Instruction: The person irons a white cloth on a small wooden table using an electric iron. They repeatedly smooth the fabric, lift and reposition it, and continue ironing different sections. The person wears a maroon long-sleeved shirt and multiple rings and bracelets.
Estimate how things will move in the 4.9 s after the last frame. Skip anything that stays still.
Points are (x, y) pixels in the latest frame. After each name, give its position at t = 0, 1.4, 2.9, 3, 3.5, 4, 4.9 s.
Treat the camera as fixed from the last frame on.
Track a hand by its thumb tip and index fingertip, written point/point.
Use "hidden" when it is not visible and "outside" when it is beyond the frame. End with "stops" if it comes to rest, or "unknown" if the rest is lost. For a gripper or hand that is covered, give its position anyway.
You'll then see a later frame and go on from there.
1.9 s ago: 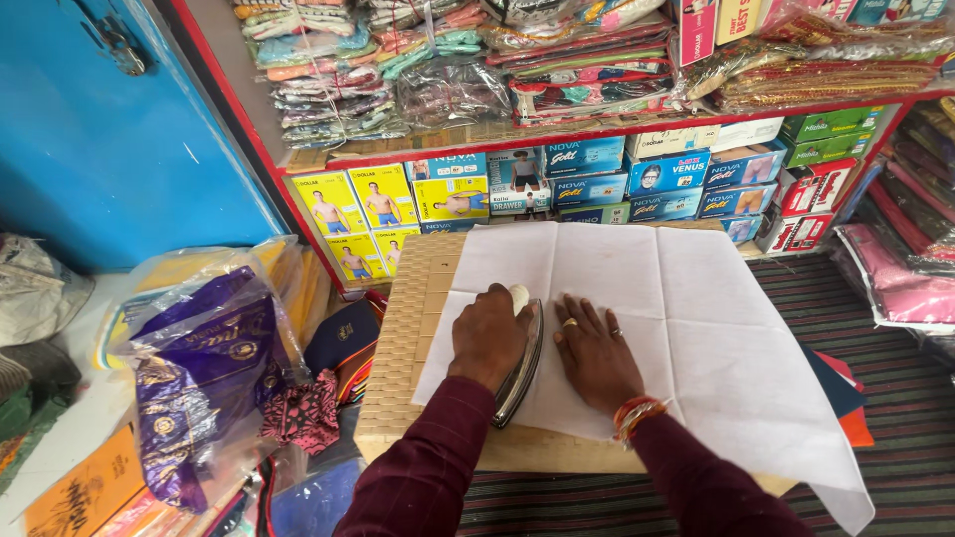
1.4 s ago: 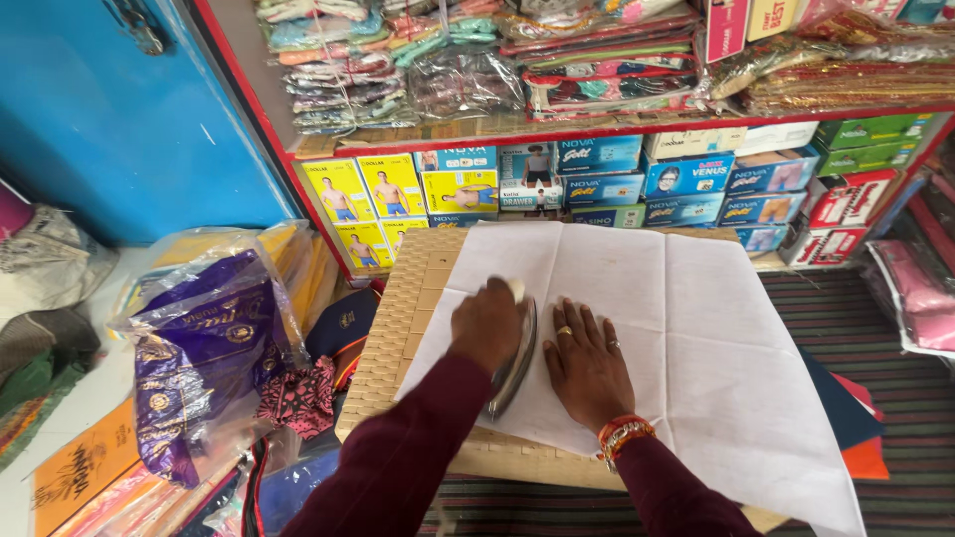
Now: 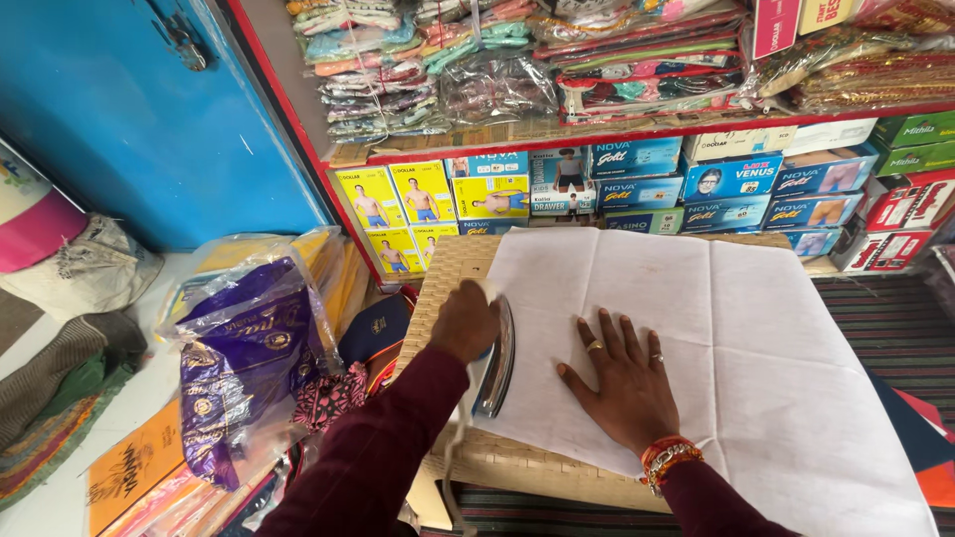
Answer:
electric iron: (491, 352) (498, 375) (514, 389) (530, 380) (527, 416) (592, 450) (535, 373)
left hand: (501, 303)/(474, 301) (514, 329)/(488, 319) (552, 359)/(524, 338) (569, 353)/(546, 329) (561, 412)/(550, 378) (635, 463)/(629, 412) (558, 331)/(528, 320)
right hand: (562, 369)/(585, 317) (575, 356)/(597, 318) (655, 368)/(688, 331) (662, 370)/(694, 330) (680, 365)/(695, 331) (706, 367)/(705, 332) (592, 356)/(605, 318)

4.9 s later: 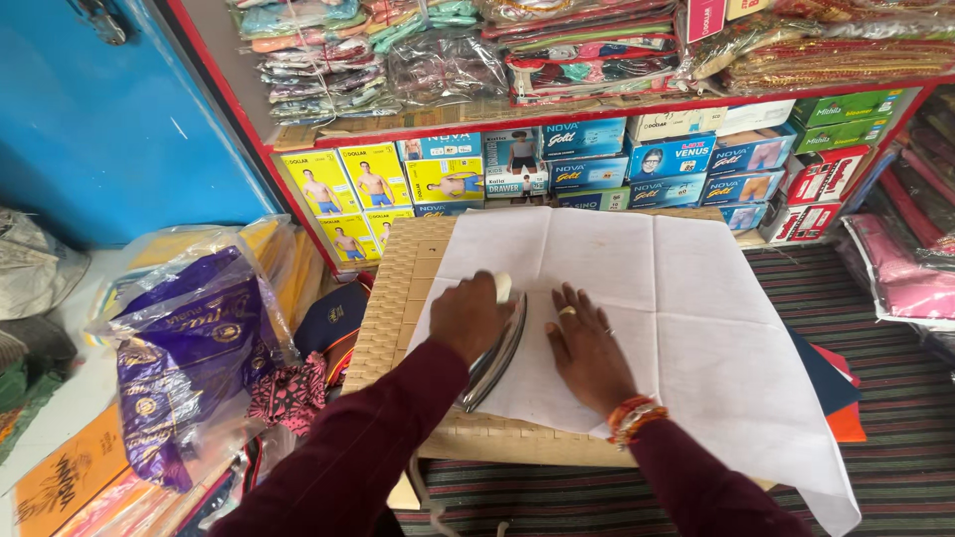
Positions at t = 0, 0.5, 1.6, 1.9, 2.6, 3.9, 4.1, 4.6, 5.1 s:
electric iron: (495, 346) (490, 323) (468, 360) (483, 349) (512, 282) (516, 275) (507, 309) (505, 267) (484, 288)
white cloth: (634, 331) (634, 331) (626, 339) (621, 358) (628, 345) stops
left hand: (516, 304)/(487, 296) (510, 283)/(480, 279) (490, 315)/(457, 312) (499, 303)/(470, 299) (529, 244)/(502, 240) (534, 235)/(507, 229) (524, 272)/(495, 263) (522, 226)/(495, 221) (499, 250)/(467, 246)
right hand: (549, 326)/(559, 289) (532, 336)/(549, 297) (521, 355)/(536, 310) (522, 366)/(541, 321) (549, 301)/(559, 272) (544, 306)/(558, 273) (544, 305)/(555, 274) (534, 306)/(554, 269) (535, 306)/(552, 272)

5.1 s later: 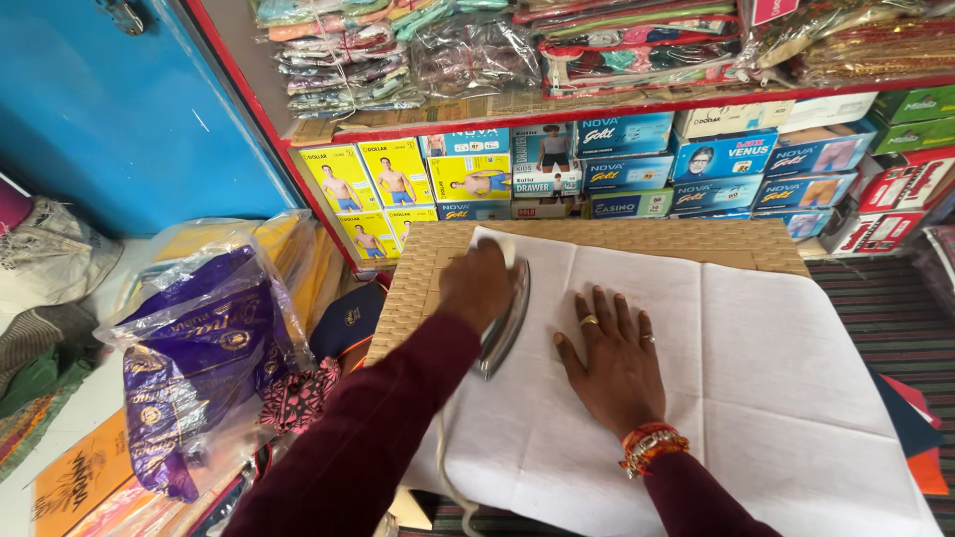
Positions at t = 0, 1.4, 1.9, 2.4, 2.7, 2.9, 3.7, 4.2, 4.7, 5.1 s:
electric iron: (503, 310) (492, 337) (515, 336) (549, 283) (521, 352) (518, 353) (522, 328) (486, 347) (482, 282) (484, 379)
left hand: (522, 267)/(486, 261) (512, 294)/(480, 288) (535, 290)/(501, 281) (567, 237)/(539, 230) (543, 306)/(512, 294) (540, 309)/(509, 297) (540, 289)/(507, 277) (505, 300)/(472, 293) (498, 238)/(469, 235) (503, 329)/(471, 318)

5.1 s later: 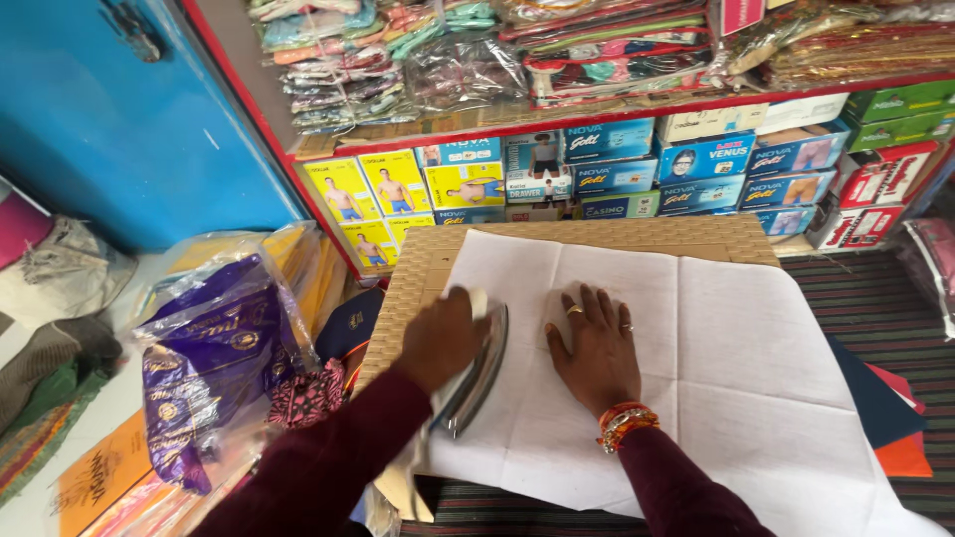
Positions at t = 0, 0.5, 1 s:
electric iron: (473, 365) (531, 293) (513, 300)
left hand: (490, 318)/(460, 308) (550, 252)/(521, 243) (536, 261)/(504, 251)
right hand: (553, 327)/(568, 294) (576, 327)/(576, 288) (578, 330)/(576, 289)

